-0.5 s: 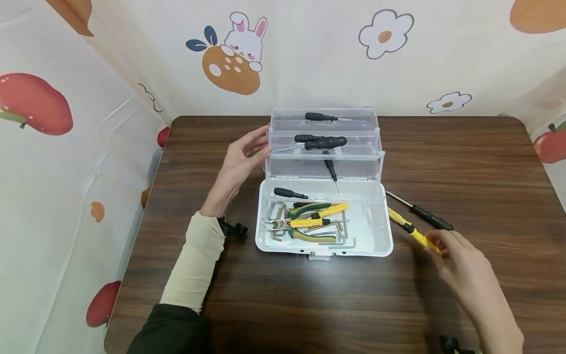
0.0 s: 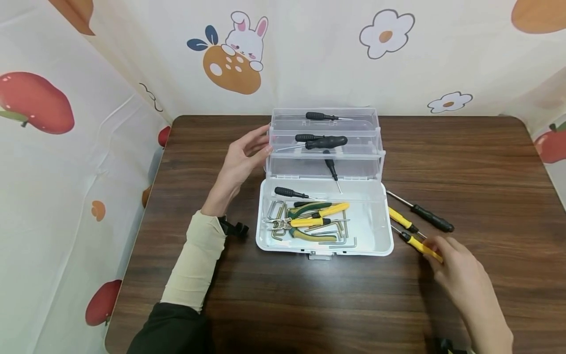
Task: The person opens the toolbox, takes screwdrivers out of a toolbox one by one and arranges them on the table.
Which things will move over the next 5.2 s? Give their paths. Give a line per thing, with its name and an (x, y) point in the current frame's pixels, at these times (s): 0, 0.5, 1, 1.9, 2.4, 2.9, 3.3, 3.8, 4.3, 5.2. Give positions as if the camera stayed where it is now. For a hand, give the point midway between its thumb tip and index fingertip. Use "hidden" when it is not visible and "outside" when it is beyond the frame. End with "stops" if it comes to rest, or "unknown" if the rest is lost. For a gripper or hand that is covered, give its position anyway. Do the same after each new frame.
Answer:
yellow-handled screwdriver: (317, 222) (317, 222) (317, 222) (317, 222) (317, 222) (295, 222) (296, 222) (302, 227) (316, 221) (403, 218)
right hand: (430, 255) (430, 248) (406, 228) (319, 227) (304, 227) (296, 225) (296, 225) (306, 226) (320, 228) (393, 215)

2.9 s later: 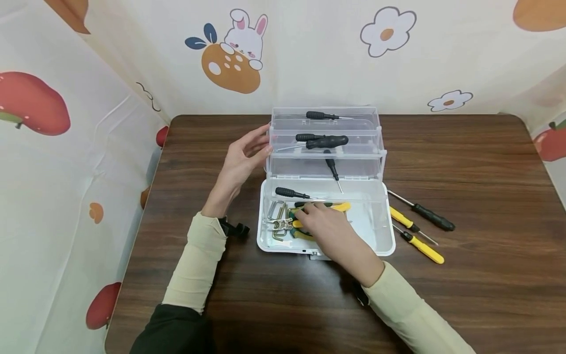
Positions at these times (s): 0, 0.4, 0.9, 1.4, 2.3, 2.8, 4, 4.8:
yellow-handled screwdriver: (299, 224) (299, 224) (305, 229) (320, 224) (407, 219) (417, 210) (413, 212) (416, 215)
right hand: (297, 225) (297, 225) (307, 227) (322, 229) (395, 215) (409, 209) (405, 206) (378, 209)

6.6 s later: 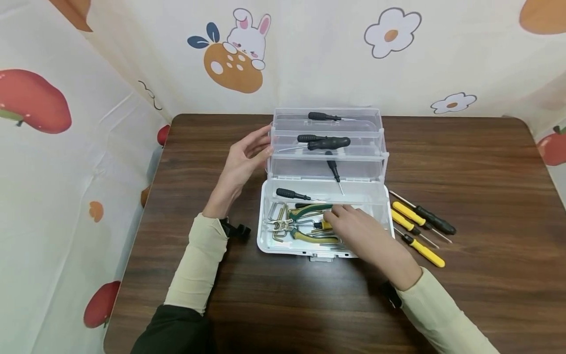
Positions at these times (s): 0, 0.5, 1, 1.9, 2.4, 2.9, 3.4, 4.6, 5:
yellow-handled screwdriver: (327, 225) (330, 226) (336, 227) (407, 202) (429, 194) (431, 201) (428, 203) hidden (435, 207)
right hand: (334, 225) (335, 228) (341, 230) (416, 210) (439, 201) (440, 207) (436, 208) (407, 186) (354, 185)

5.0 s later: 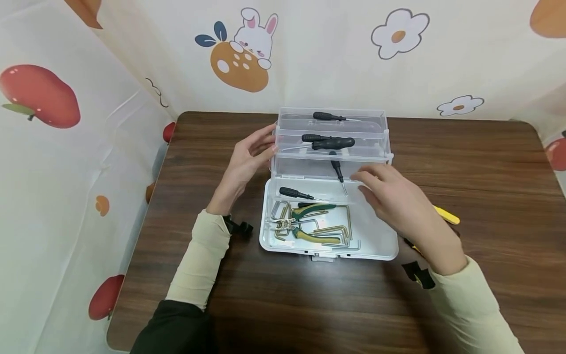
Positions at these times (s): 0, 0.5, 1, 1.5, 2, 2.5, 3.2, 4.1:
small black screwdriver: (340, 174) (339, 174) (337, 179) (329, 178) (319, 178) (319, 180) (353, 181) (414, 183)
right hand: (358, 186) (344, 186) (349, 190) (332, 178) (328, 178) (324, 179) (357, 183) (409, 184)

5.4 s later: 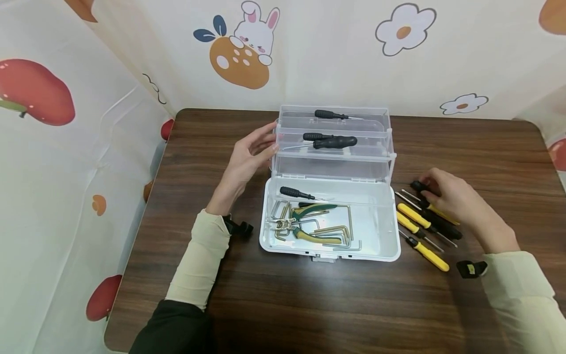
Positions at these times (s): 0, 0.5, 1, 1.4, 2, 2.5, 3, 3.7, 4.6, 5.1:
small black screwdriver: (302, 195) (302, 195) (302, 195) (302, 195) (302, 195) (302, 195) (297, 194) (301, 189) (416, 170) (439, 175)
right hand: (425, 188) (422, 185) (405, 185) (375, 191) (319, 186) (292, 189) (284, 194) (289, 188) (402, 166) (427, 172)

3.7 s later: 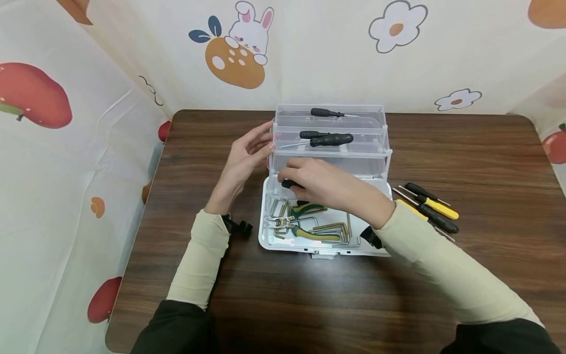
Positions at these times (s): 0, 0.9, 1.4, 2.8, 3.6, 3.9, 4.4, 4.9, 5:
small black screwdriver: (298, 187) (411, 165) (434, 170) (421, 184) (434, 187) stops
left hand: (273, 132) (273, 133) (274, 133) (274, 133) (274, 133) (274, 133) (274, 132) (311, 133) (317, 134)
right hand: (287, 186) (397, 162) (422, 168) (418, 178) (388, 159) stops

